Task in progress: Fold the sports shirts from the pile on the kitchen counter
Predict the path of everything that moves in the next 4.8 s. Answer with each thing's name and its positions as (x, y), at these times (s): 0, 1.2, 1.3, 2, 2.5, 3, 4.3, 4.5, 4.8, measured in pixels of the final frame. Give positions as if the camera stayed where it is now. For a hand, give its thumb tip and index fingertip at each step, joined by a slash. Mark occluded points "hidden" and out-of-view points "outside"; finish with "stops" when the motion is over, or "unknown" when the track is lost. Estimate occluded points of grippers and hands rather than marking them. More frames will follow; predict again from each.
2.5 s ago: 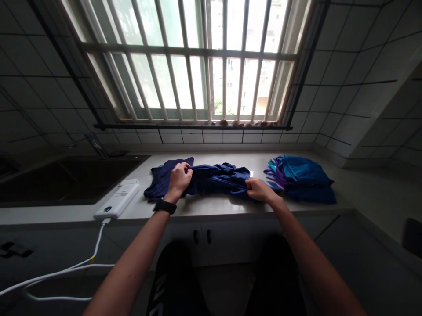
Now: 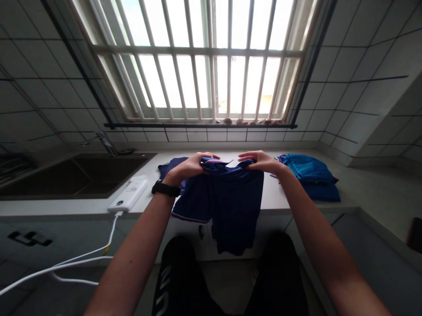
blue polo shirt with striped trim: (231, 200) (237, 200) (241, 204) (239, 207) (223, 212) (231, 204) (232, 181) (229, 196) (227, 203)
left hand: (218, 174)/(220, 163) (232, 185)/(236, 152) (235, 173)/(235, 159) (244, 177)/(244, 160) (225, 152)/(222, 153) (226, 158)/(223, 153) (194, 121)/(192, 125) (200, 152)/(202, 150) (219, 184)/(216, 177)

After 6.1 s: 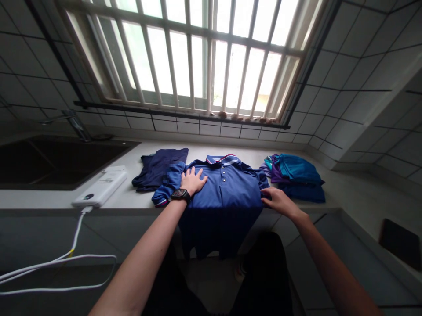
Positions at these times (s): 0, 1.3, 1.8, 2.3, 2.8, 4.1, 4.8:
left hand: (206, 177)/(201, 169) (207, 177)/(201, 169) (204, 178)/(202, 168) (168, 184)/(163, 186) (165, 179)/(160, 179) (155, 173)/(143, 164) (187, 179)/(188, 176)
right hand: (267, 195)/(260, 192) (239, 176)/(230, 172) (208, 175)/(208, 170) stops

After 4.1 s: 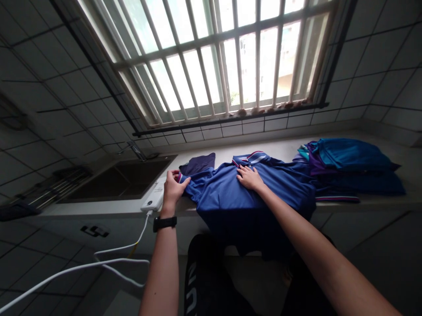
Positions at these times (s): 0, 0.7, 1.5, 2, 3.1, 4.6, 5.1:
left hand: (191, 178)/(181, 171) (217, 180)/(218, 178) (227, 180)/(226, 174) stops
right hand: (237, 175)/(236, 170) (236, 175)/(235, 169) (268, 165)/(262, 162) (326, 189)/(334, 189) unknown

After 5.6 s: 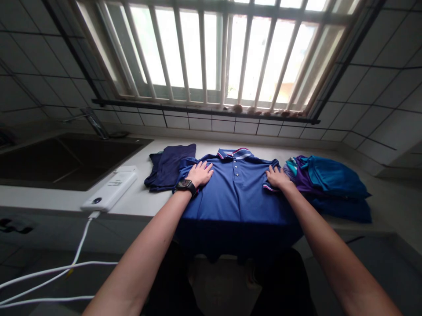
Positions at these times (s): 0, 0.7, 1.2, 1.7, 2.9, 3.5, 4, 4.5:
blue polo shirt with striped trim: (236, 204) (234, 200) (233, 201) (233, 201) (236, 190) (237, 193) (236, 205) (236, 191)
left hand: (212, 171)/(212, 164) (214, 157)/(214, 154) (205, 155)/(205, 154) (205, 151)/(207, 151) (200, 154)/(203, 155) (204, 172)/(213, 168) (191, 217)/(212, 200) (206, 180)/(217, 172)
right hand: (262, 172)/(265, 168) (263, 160)/(266, 157) (259, 159)/(261, 156) (256, 154)/(256, 153) (276, 161)/(267, 161) (270, 171)/(266, 172) (284, 220)/(266, 199) (266, 182)/(258, 171)

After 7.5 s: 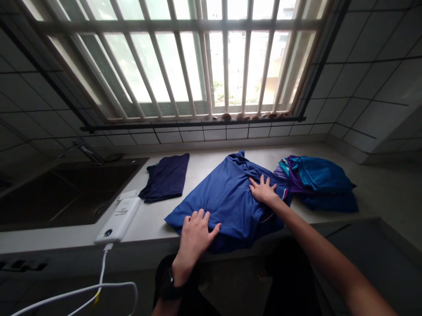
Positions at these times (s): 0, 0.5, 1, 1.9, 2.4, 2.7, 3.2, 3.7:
blue polo shirt with striped trim: (229, 203) (237, 201) (239, 202) (237, 188) (234, 188) (231, 191) (231, 210) (231, 206)
left hand: (218, 224)/(210, 216) (208, 246)/(219, 224) (195, 239)/(209, 232) (215, 186)/(214, 179) (219, 184)/(218, 176) (219, 192)/(212, 183) (215, 203)/(209, 198) (220, 234)/(218, 210)
right hand: (248, 185)/(250, 179) (248, 194)/(239, 187) (273, 230)/(255, 225) (258, 184)/(256, 180) (247, 183)/(248, 176) (247, 178)/(246, 171) (241, 185)/(239, 177) (239, 187)/(232, 181)

